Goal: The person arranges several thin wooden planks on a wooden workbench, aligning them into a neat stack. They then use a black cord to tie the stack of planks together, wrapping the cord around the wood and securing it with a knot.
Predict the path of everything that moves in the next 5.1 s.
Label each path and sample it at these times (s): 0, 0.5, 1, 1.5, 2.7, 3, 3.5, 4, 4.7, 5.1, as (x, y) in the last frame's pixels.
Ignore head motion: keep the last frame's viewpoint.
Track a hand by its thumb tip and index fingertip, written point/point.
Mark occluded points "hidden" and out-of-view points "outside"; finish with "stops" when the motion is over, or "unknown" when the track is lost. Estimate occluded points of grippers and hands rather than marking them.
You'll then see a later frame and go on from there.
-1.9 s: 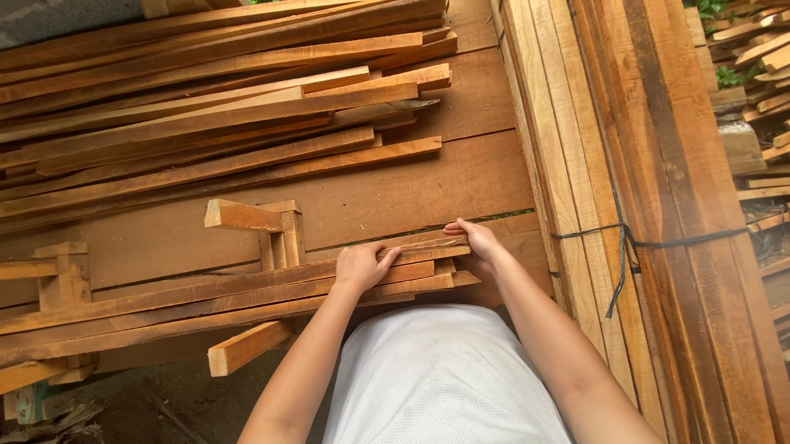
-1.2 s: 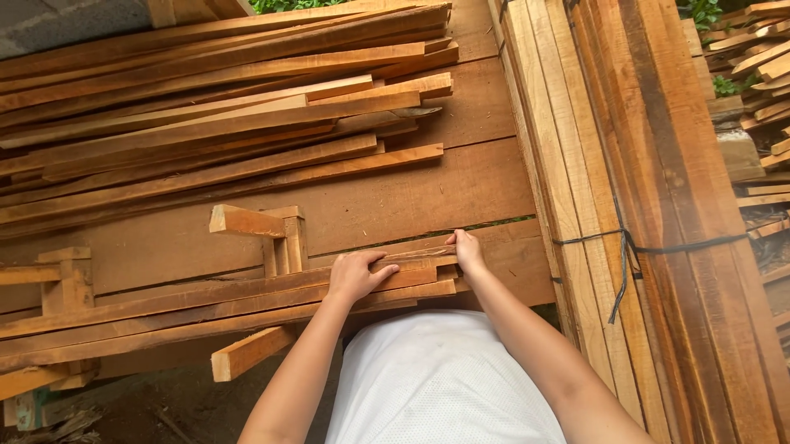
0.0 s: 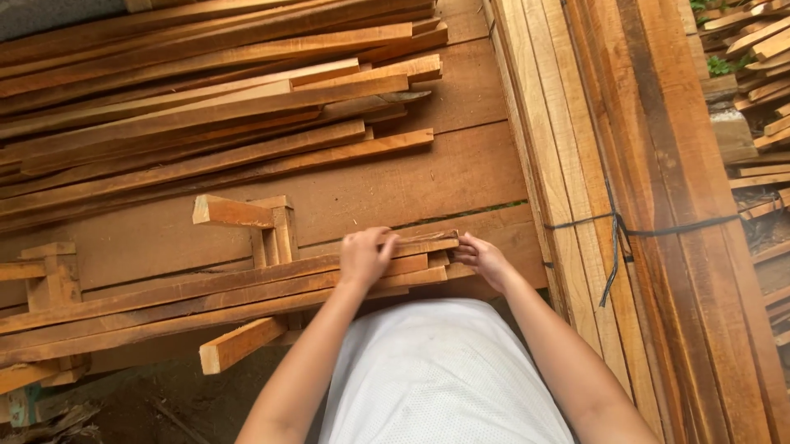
left hand: (394, 238)/(389, 231) (370, 243)/(366, 246) (376, 250)/(368, 244) (375, 249)/(371, 244) (419, 275)/(413, 260) (427, 273)/(419, 261) (436, 269)/(432, 262) (459, 264)/(458, 250) (409, 305)/(402, 277) (393, 297)/(390, 275)
right hand: (467, 233)/(460, 238) (450, 252)/(444, 246) (454, 251)/(449, 247) (448, 262)/(456, 246) (474, 205)/(448, 222) (467, 211)/(458, 216) (479, 217)/(454, 223) (475, 226)/(454, 228) (481, 228)/(460, 234) (471, 232)/(458, 241)

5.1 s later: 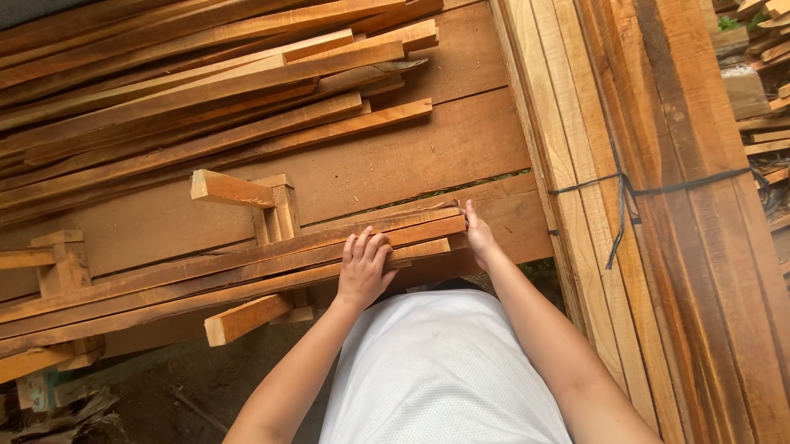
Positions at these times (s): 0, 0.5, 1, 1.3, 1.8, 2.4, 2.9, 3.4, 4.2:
stack of thin wooden planks: (235, 281) (229, 279) (215, 281) (212, 281) (225, 283) (236, 281) stops
left hand: (393, 274)/(389, 251) (394, 268)/(386, 247) (354, 238)/(341, 219) (354, 236)/(344, 219) (360, 236)/(350, 221) (365, 234)/(351, 221) (363, 234)/(350, 222) (362, 234)/(349, 223) (366, 278)/(358, 217)
right hand: (469, 201)/(457, 213) (482, 225)/(470, 236) (410, 271)/(417, 255) (393, 268)/(397, 259) (441, 259)/(440, 258) (467, 257)/(476, 239) (463, 254)/(462, 248) (466, 256)/(460, 252) (470, 214)/(457, 204)

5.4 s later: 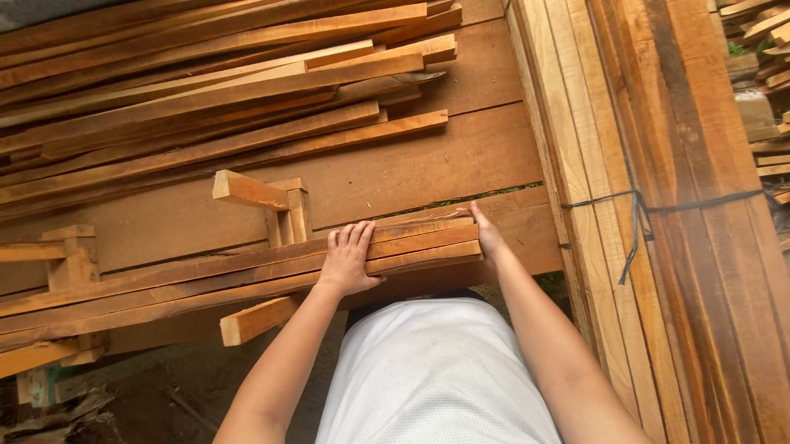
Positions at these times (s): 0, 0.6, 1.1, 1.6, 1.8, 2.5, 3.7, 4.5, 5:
stack of thin wooden planks: (244, 279) (244, 279) (221, 282) (179, 276) (182, 277) (160, 283) (156, 283) (156, 287) (170, 283)
left hand: (378, 281)/(372, 222) (375, 282)/(369, 224) (364, 245)/(346, 217) (217, 265)/(202, 249) (221, 274)/(201, 249) (174, 284)/(156, 251) (154, 315)/(134, 274) (118, 277)/(157, 291) (130, 276)/(176, 281)
right hand: (476, 202)/(459, 208) (460, 195)/(446, 198) (380, 206)/(377, 198) (281, 244)/(292, 227) (285, 243)/(294, 228) (184, 260)/(223, 238) (131, 280)/(179, 265) (142, 290)/(192, 269) (178, 278)/(217, 265)

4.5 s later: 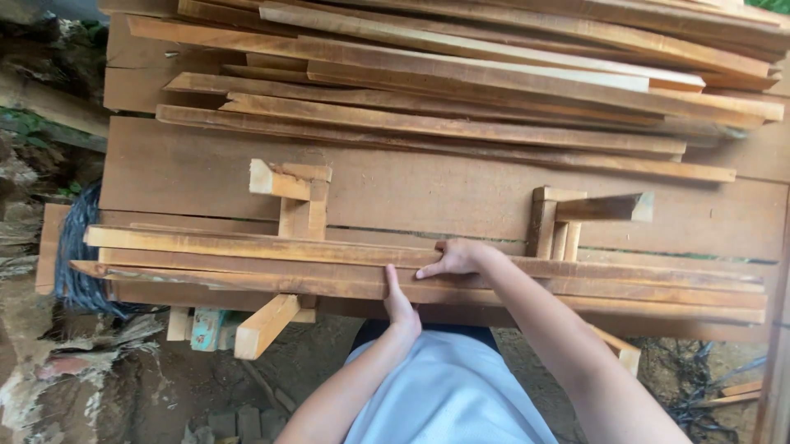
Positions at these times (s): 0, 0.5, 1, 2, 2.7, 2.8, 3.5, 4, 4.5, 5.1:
stack of thin wooden planks: (413, 274) (414, 269) (424, 263) (462, 240) (459, 240) (457, 243) (435, 244) (390, 244) (334, 235) (325, 239)
left hand: (390, 257)/(390, 272) (401, 259)/(413, 266) (398, 254)/(411, 261) (518, 241)/(483, 220) (494, 248)/(486, 208) (475, 281)/(475, 221) (422, 269)/(426, 225) (260, 321)/(269, 321) (208, 223)/(223, 238) (237, 226)/(238, 242)
right hand: (419, 279)/(438, 259) (436, 268)/(445, 257) (432, 267)/(442, 248) (564, 240)/(529, 243) (552, 238)/(502, 260) (493, 264)/(482, 277) (462, 278)/(477, 218) (291, 260)/(289, 231) (185, 230)/(241, 209) (160, 217)/(208, 203)

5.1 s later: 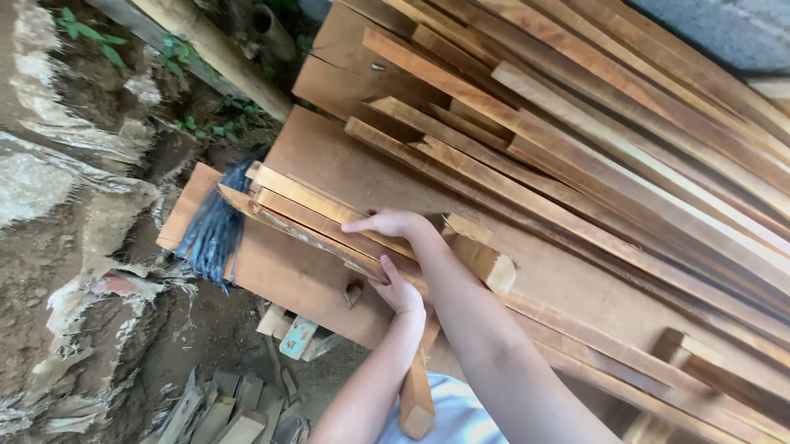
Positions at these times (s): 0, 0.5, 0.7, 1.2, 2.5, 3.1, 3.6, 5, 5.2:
stack of thin wooden planks: (481, 308) (479, 307) (484, 310) (555, 344) (595, 360) (600, 368) (531, 338) (468, 321) (431, 324)
left hand: (392, 254)/(372, 263) (345, 225)/(344, 240) (346, 223)/(346, 239) (385, 261)/(356, 248) (594, 386)/(642, 346) (539, 356)/(539, 322) (446, 318)/(454, 271) (385, 296)/(384, 294) (320, 275)/(325, 274)
right hand: (345, 228)/(367, 218) (344, 224)/(369, 213) (353, 233)/(371, 211) (547, 380)/(548, 370) (713, 404)/(658, 382) (541, 378)/(552, 348) (463, 329)/(516, 297) (402, 322)/(416, 285) (301, 286)/(321, 249)

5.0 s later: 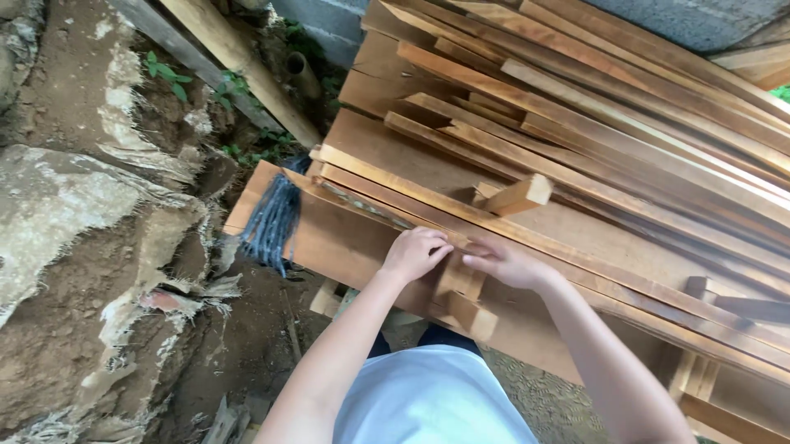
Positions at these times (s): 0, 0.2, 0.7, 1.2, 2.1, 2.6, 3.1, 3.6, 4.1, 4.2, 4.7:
stack of thin wooden planks: (525, 259) (496, 258) (525, 261) (525, 261) (525, 261) (525, 261) (525, 261) (525, 261) (525, 285) (522, 288) (527, 293)
black cord: hidden hidden hidden hidden (277, 204) (294, 174) (423, 169) (452, 171) (460, 215) (461, 224) (462, 223)
left hand: (449, 247)/(446, 249) (390, 236)/(392, 238) (259, 229)/(264, 226) (263, 219)/(263, 219) (269, 236)/(266, 232) (273, 254)/(262, 224) (318, 240)/(310, 227) (383, 231)/(399, 236) (386, 231)/(415, 224) (390, 228)/(418, 222) (392, 223)/(420, 220)
right hand: (470, 261)/(474, 238) (387, 230)/(396, 208) (282, 223)/(291, 218) (274, 221)/(271, 211) (261, 203)/(263, 205) (298, 195)/(287, 191) (412, 172)/(412, 168) (451, 171)/(443, 167) (423, 166)/(445, 200) stops

